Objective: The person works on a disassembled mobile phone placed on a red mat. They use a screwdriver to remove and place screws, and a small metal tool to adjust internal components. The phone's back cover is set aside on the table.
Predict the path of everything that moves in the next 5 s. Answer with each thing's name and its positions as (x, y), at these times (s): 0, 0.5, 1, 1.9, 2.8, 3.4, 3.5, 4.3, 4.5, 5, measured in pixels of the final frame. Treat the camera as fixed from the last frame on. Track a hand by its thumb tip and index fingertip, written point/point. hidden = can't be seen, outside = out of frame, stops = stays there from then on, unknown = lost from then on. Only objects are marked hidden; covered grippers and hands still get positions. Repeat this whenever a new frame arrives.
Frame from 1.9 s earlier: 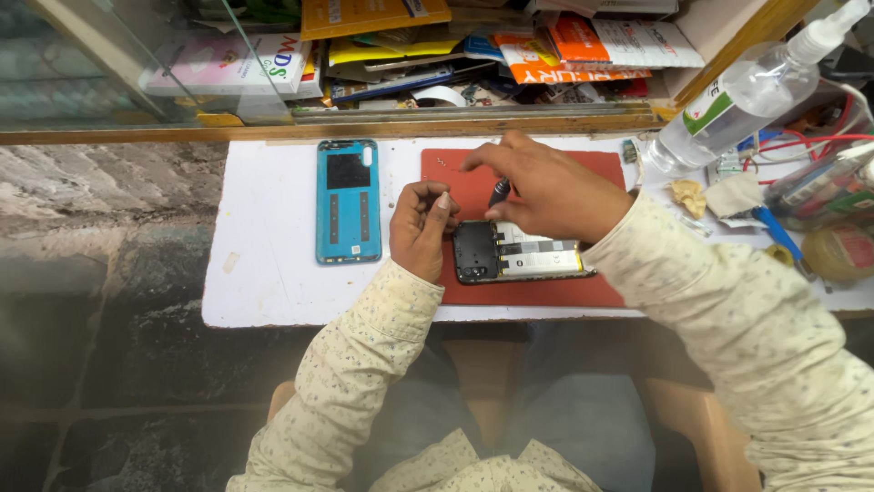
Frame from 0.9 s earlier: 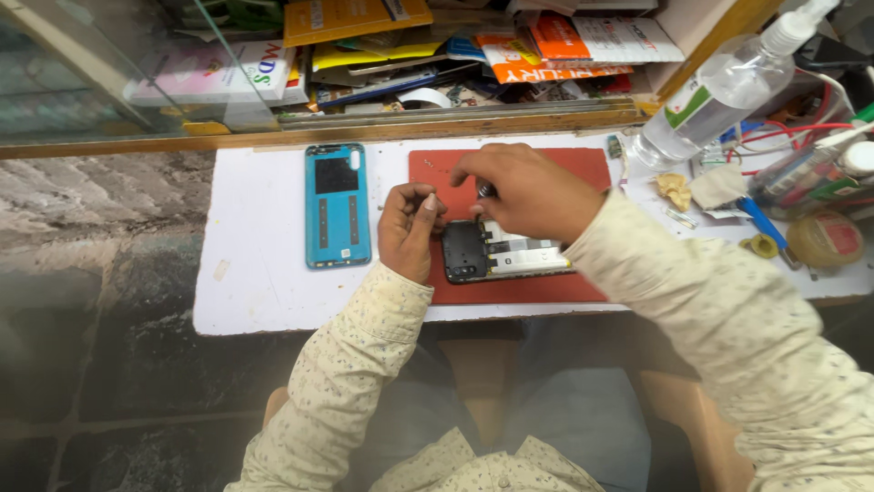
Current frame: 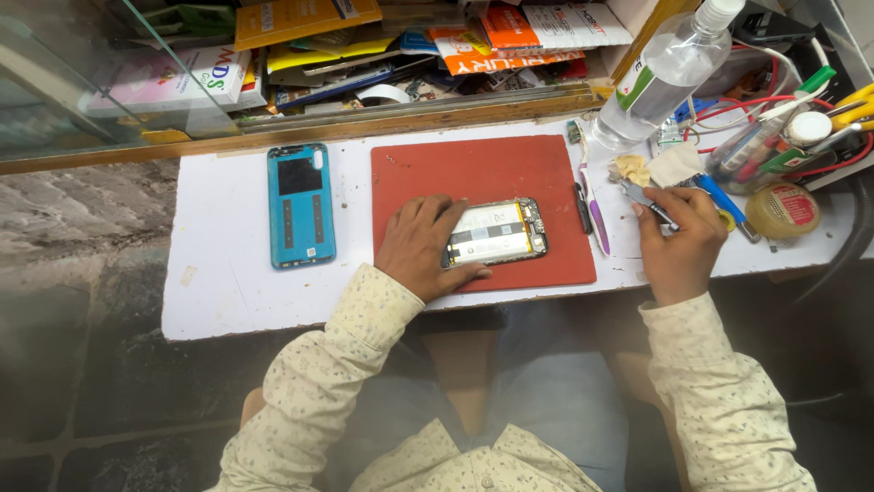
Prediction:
silver precision screwdriver: (647, 205) (637, 208) (626, 212) stops
opened phone with exposed battery: (478, 234) (468, 231) (471, 231) (475, 239) (474, 239) (472, 240) (472, 240) (471, 244) (472, 246) (458, 237)
left hand: (488, 277)/(462, 202) (466, 275)/(457, 200) (472, 271)/(465, 200) (501, 203)/(493, 201) (496, 202)/(491, 197) (493, 200)/(489, 198) (493, 201)/(488, 199) (503, 203)/(488, 202) (503, 206)/(493, 202) (432, 225)/(438, 198)
right hand: (636, 210)/(647, 191) (572, 212)/(581, 193) (516, 200)/(515, 189) (524, 204)/(523, 195) (518, 200)/(519, 198) (518, 204)/(515, 196) (517, 203)/(516, 197) (519, 209)/(515, 198) (512, 223)/(508, 193) (509, 222)/(505, 191)

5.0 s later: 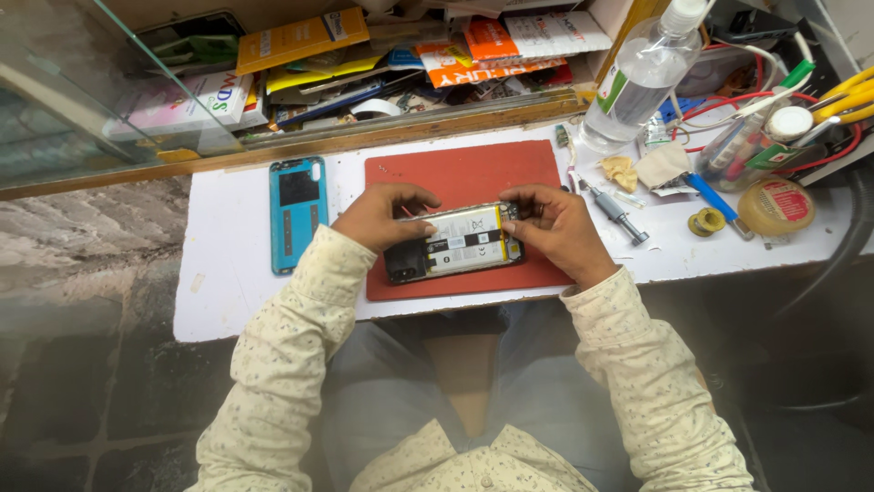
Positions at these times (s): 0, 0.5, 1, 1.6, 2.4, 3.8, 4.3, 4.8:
left hand: (432, 231)/(438, 205) (439, 235)/(438, 209) (443, 235)/(443, 213) (444, 235)/(446, 213) (452, 228)/(447, 206) (496, 211)/(490, 208) stops
right hand: (507, 226)/(503, 197) (508, 207)/(507, 199) (514, 209)/(511, 200) (518, 209)/(517, 199) (524, 205)/(518, 198) (509, 214)/(507, 200) stops

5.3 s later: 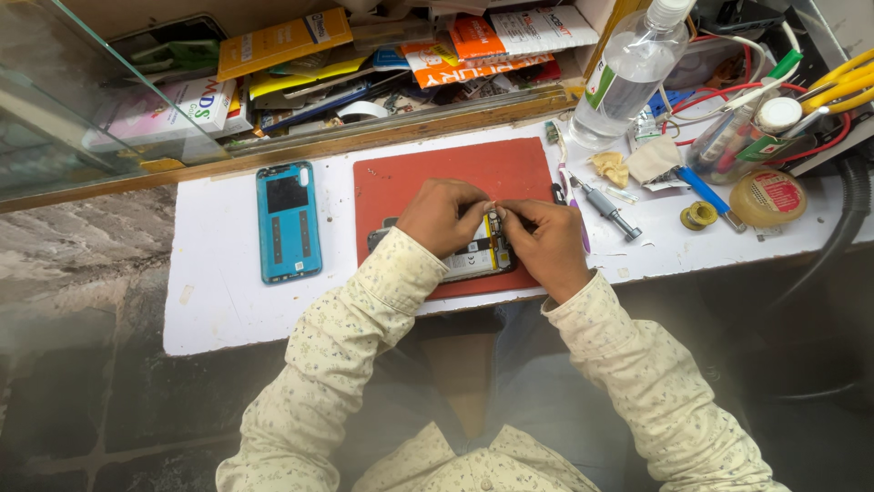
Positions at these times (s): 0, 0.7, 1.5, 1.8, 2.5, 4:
left hand: (486, 205)/(485, 203) (435, 218)/(436, 215) (448, 238)/(447, 205) (447, 239)/(446, 199) (448, 233)/(446, 214) (433, 241)/(429, 194)
right hand: (503, 212)/(500, 204) (504, 211)/(499, 202) (478, 214)/(483, 209) (488, 216)/(487, 206) (490, 213)/(489, 202) (441, 237)/(431, 219)

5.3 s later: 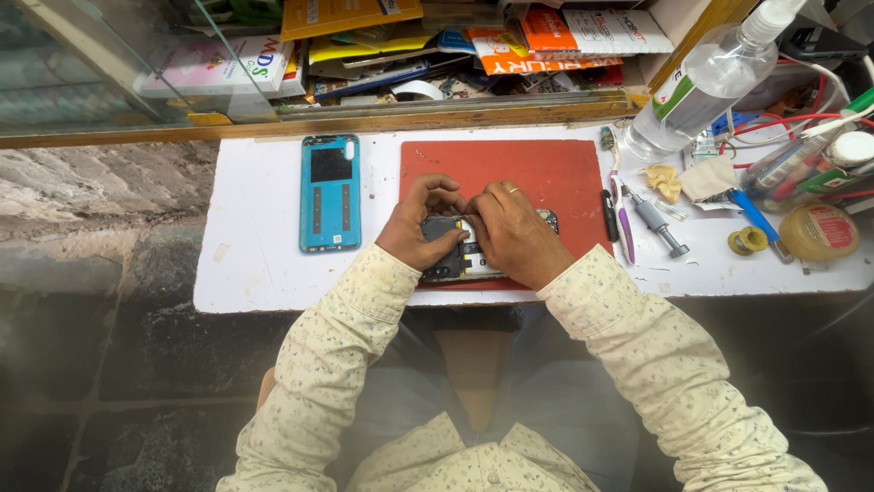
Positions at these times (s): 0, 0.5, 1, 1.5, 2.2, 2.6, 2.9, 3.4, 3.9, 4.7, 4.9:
left hand: (461, 236)/(454, 188) (455, 224)/(457, 191) (461, 214)/(457, 191) (444, 218)/(449, 203) (455, 221)/(457, 211) (455, 218)/(455, 210) (440, 211)/(446, 188) (440, 219)/(446, 179) (450, 217)/(445, 182) (465, 216)/(462, 213) (465, 216)/(463, 212)
right hand: (469, 220)/(475, 216) (490, 219)/(495, 211) (482, 218)/(487, 210) (465, 214)/(473, 210) (465, 211)/(475, 208) (463, 212)/(474, 209) (465, 215)/(464, 204) (468, 216)/(473, 207) (469, 218)/(468, 210) (541, 223)/(542, 212) (548, 221)/(546, 213)

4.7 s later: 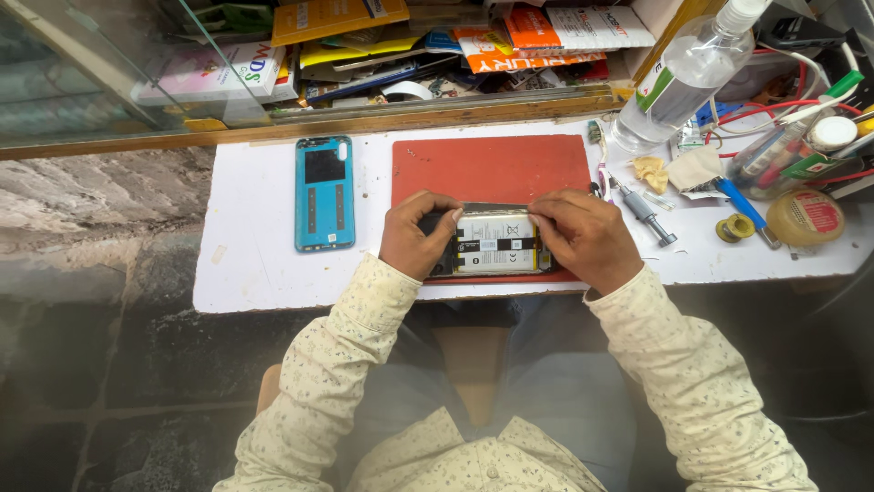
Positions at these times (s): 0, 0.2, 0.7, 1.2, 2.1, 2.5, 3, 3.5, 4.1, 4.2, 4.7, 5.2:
left hand: (459, 214)/(457, 211) (460, 214)/(457, 210) (462, 218)/(466, 209) (465, 209)/(457, 210) (466, 208)/(459, 211) (460, 207)/(443, 194) (455, 208)/(449, 195) (451, 218)/(458, 212) (530, 300)/(523, 216) (531, 302)/(524, 216) (526, 300)/(524, 221) (524, 300)/(522, 225)
right hand: (534, 219)/(534, 207) (541, 216)/(538, 208) (524, 223)/(505, 201) (508, 229)/(492, 210) (537, 231)/(524, 209) (534, 235)/(523, 211) (521, 287)/(531, 213) (521, 280)/(528, 217) (530, 287)/(539, 225) (531, 290)/(542, 227) (657, 235)/(668, 215) (596, 218)/(610, 217)

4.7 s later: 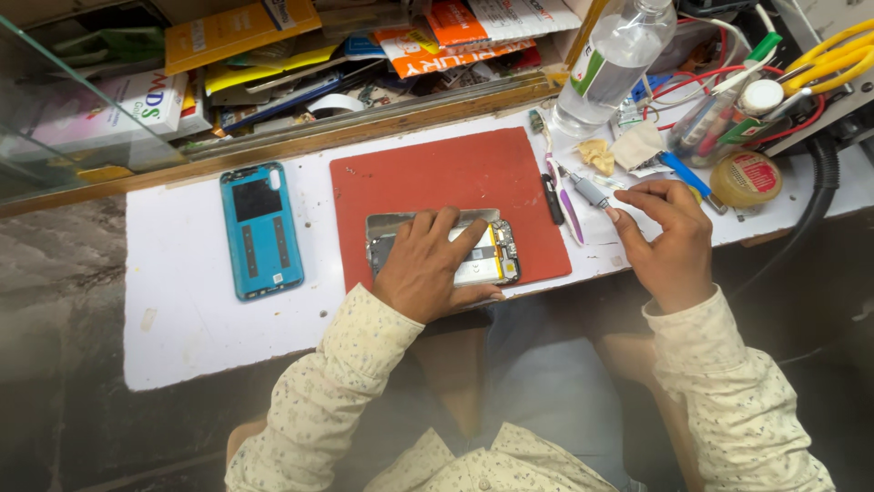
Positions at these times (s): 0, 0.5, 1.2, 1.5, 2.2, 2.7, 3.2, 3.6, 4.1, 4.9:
opened phone with exposed battery: (451, 256) (450, 256) (450, 256) (450, 255) (451, 242) (439, 214) (438, 213) (438, 208) stops
small black plastic phone cover piece: (552, 200) (554, 193) (509, 259) (509, 262) (520, 255) (478, 203) (473, 197) (462, 188) (464, 186) (453, 186)
left hand: (496, 299)/(481, 219) (495, 299)/(480, 223) (483, 279)/(479, 220) (484, 281)/(479, 219) (479, 264)/(464, 199) (475, 221)/(439, 166) (474, 221)/(432, 166) (475, 214)/(421, 167) (467, 207)/(420, 163) (470, 206)/(415, 163)
right hand: (612, 212)/(619, 192) (551, 203)/(564, 201) (486, 256)/(495, 244) (489, 250)/(501, 242) (488, 232)/(509, 215) (469, 196)/(489, 173) (469, 198)/(494, 172) (469, 189)/(489, 177) (465, 193)/(479, 187) (463, 185)/(474, 161)

